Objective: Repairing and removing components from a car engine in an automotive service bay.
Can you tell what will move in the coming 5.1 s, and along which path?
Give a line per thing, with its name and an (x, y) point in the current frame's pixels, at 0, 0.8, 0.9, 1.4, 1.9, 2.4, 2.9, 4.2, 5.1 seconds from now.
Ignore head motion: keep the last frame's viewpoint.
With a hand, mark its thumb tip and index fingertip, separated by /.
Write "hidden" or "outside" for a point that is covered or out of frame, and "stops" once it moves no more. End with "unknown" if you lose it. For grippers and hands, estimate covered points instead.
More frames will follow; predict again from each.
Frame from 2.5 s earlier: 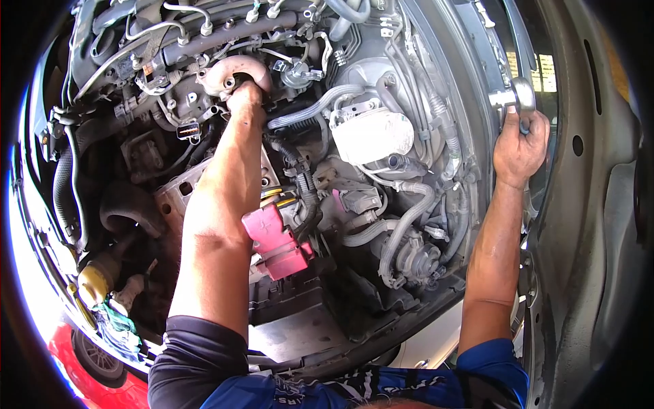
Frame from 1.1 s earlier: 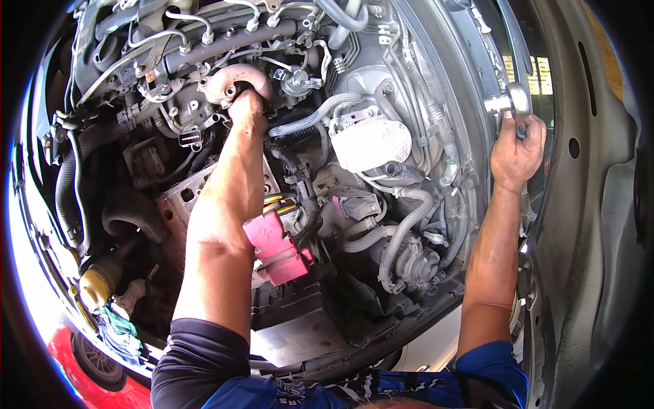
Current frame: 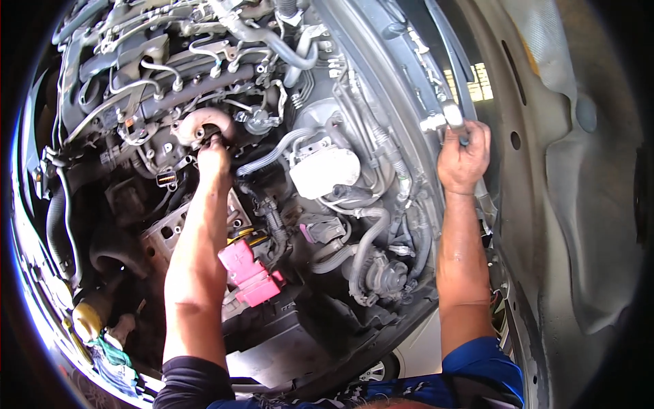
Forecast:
ratchet wrench with grey-blue handle: (456, 122) (449, 121) (449, 117) (458, 104) (321, 212) (264, 182) (233, 174) (216, 181) (219, 165)
left hand: (221, 140)/(217, 145) (423, 62)/(421, 30) (397, 57)/(391, 26) (207, 265)/(196, 231) (119, 305)/(98, 285) (172, 265)/(162, 236) (216, 195)/(208, 175) (213, 146)/(219, 149) (219, 164)/(218, 167)
right hand: (451, 127)/(459, 118) (450, 124)/(459, 118) (449, 123)/(456, 117) (449, 115)/(457, 109) (334, 230)/(333, 215) (262, 191)/(264, 191) (235, 183)/(233, 179) (225, 170)/(223, 167) (240, 178)/(243, 169)

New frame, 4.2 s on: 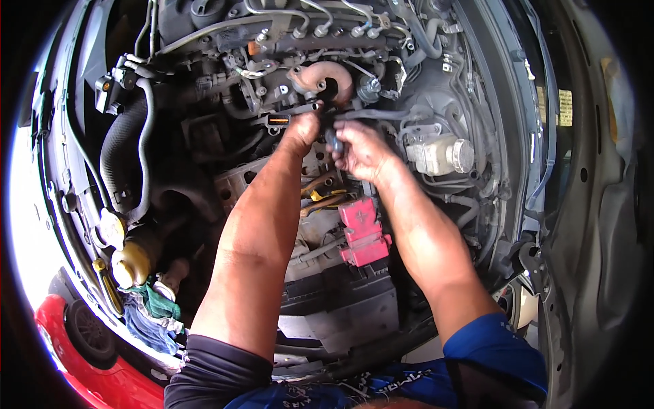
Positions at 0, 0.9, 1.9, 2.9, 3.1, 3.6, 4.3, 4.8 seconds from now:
ratchet wrench with grey-blue handle: (332, 136) (348, 122) (347, 136) (346, 141) (365, 112) (350, 112) (336, 135) (335, 134)
left hand: (328, 103)/(328, 107) (324, 121)/(319, 123) (327, 115)/(328, 114) (330, 110)/(337, 114) (331, 110)/(340, 114) (329, 97)/(338, 106) (326, 89)/(342, 96) (318, 89)/(338, 100)
right hand: (346, 128)/(342, 125) (370, 140)/(369, 133) (352, 148)/(355, 144) (353, 120)/(339, 130) (374, 101)/(348, 113) (370, 103)/(343, 118) (356, 103)/(332, 129) (336, 124)/(327, 144)

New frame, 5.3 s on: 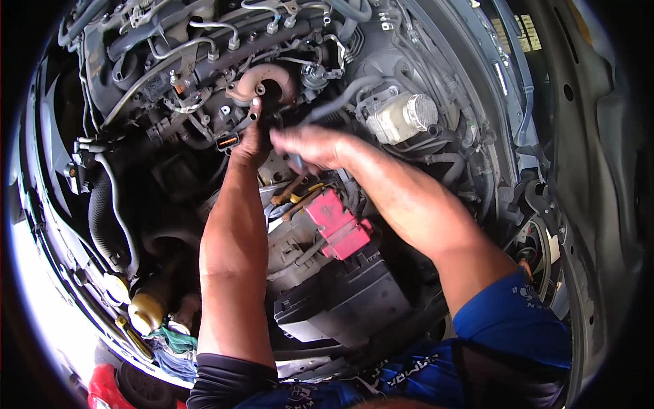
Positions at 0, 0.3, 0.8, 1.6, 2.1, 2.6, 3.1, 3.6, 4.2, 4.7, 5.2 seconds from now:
ratchet wrench with grey-blue handle: (291, 151) (290, 134) (289, 136) (293, 132) (291, 133) (294, 133) (286, 131) (296, 151) (291, 132) (295, 130) (301, 134)
left hand: (258, 95)/(282, 98) (256, 95)/(279, 96) (263, 92)/(290, 96) (255, 96)/(283, 96) (261, 94)/(284, 96) (266, 92)/(287, 97) (260, 95)/(282, 98) (260, 93)/(282, 96) (259, 93)/(281, 98) (260, 96)/(281, 96) (272, 99)/(277, 96)
right hand: (283, 122)/(286, 147) (279, 125)/(288, 146) (288, 114)/(284, 139) (279, 121)/(287, 150) (277, 127)/(286, 141) (283, 114)/(287, 140) (281, 103)/(272, 136) (275, 124)/(279, 147) (280, 127)/(287, 149) (299, 142)/(292, 120) (318, 155)/(307, 128)

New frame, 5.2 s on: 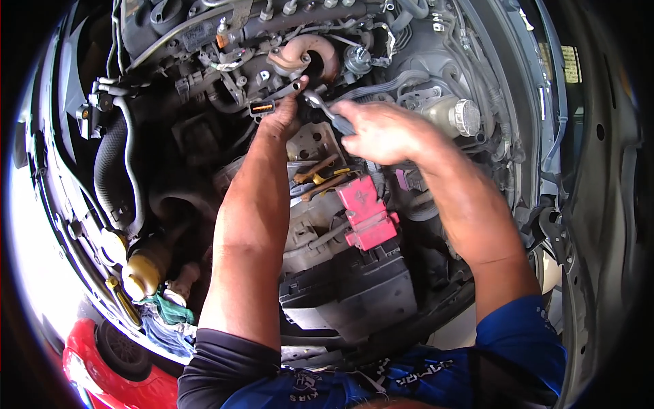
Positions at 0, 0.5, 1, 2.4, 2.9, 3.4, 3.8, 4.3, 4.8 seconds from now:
ratchet wrench with grey-blue handle: (333, 116) (321, 166) (309, 156) stops
left hand: (307, 76)/(311, 74) (314, 98)/(320, 95) (307, 107)/(305, 101) (208, 249)/(178, 218) (181, 269)/(137, 255) (183, 270)/(143, 252) stops
right hand: (350, 140)/(341, 111) (350, 171)/(326, 158) (342, 105)/(341, 104) (322, 82)/(323, 82) stops

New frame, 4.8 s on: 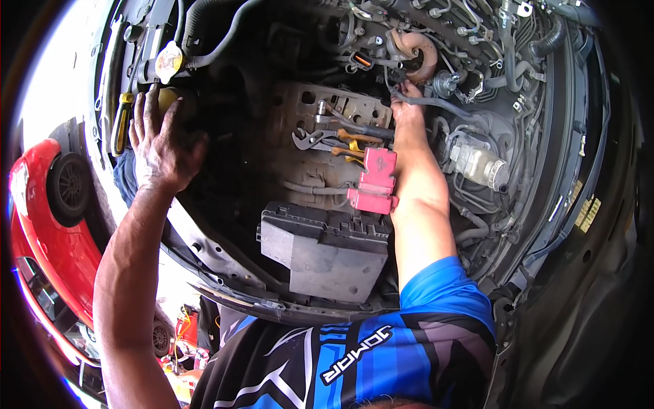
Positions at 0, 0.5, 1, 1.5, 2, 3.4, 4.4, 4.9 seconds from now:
right hand: (404, 78)/(404, 78) (406, 80)/(405, 80) (401, 80)/(402, 79) (406, 79)/(406, 78) (405, 80)/(405, 79) (405, 80)/(404, 79) (402, 80)/(403, 80) (410, 90)/(411, 90)

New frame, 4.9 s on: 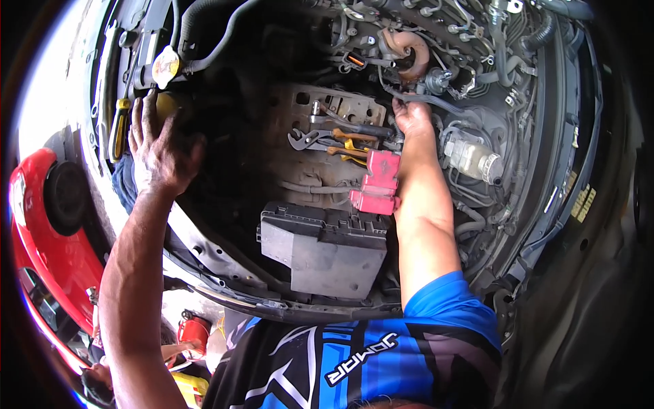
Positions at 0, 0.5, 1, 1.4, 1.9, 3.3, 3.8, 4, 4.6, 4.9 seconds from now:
curved rusty metal pipe: (414, 42) (414, 42) (414, 42) (414, 42) (407, 45) (398, 74) (299, 99) (300, 100) (306, 100) (306, 100)
small steel bolt: hidden (403, 117) (570, 181) (566, 175) hidden hidden hidden hidden hidden hidden
right hand: (405, 88)/(405, 87) (397, 121)/(401, 112) (563, 182)/(571, 182) (556, 164)/(567, 164) (418, 74)/(421, 75) (414, 84)/(436, 83) (327, 108)/(336, 91) (324, 110)/(334, 93) (401, 71)/(419, 63) (393, 63)/(401, 56)

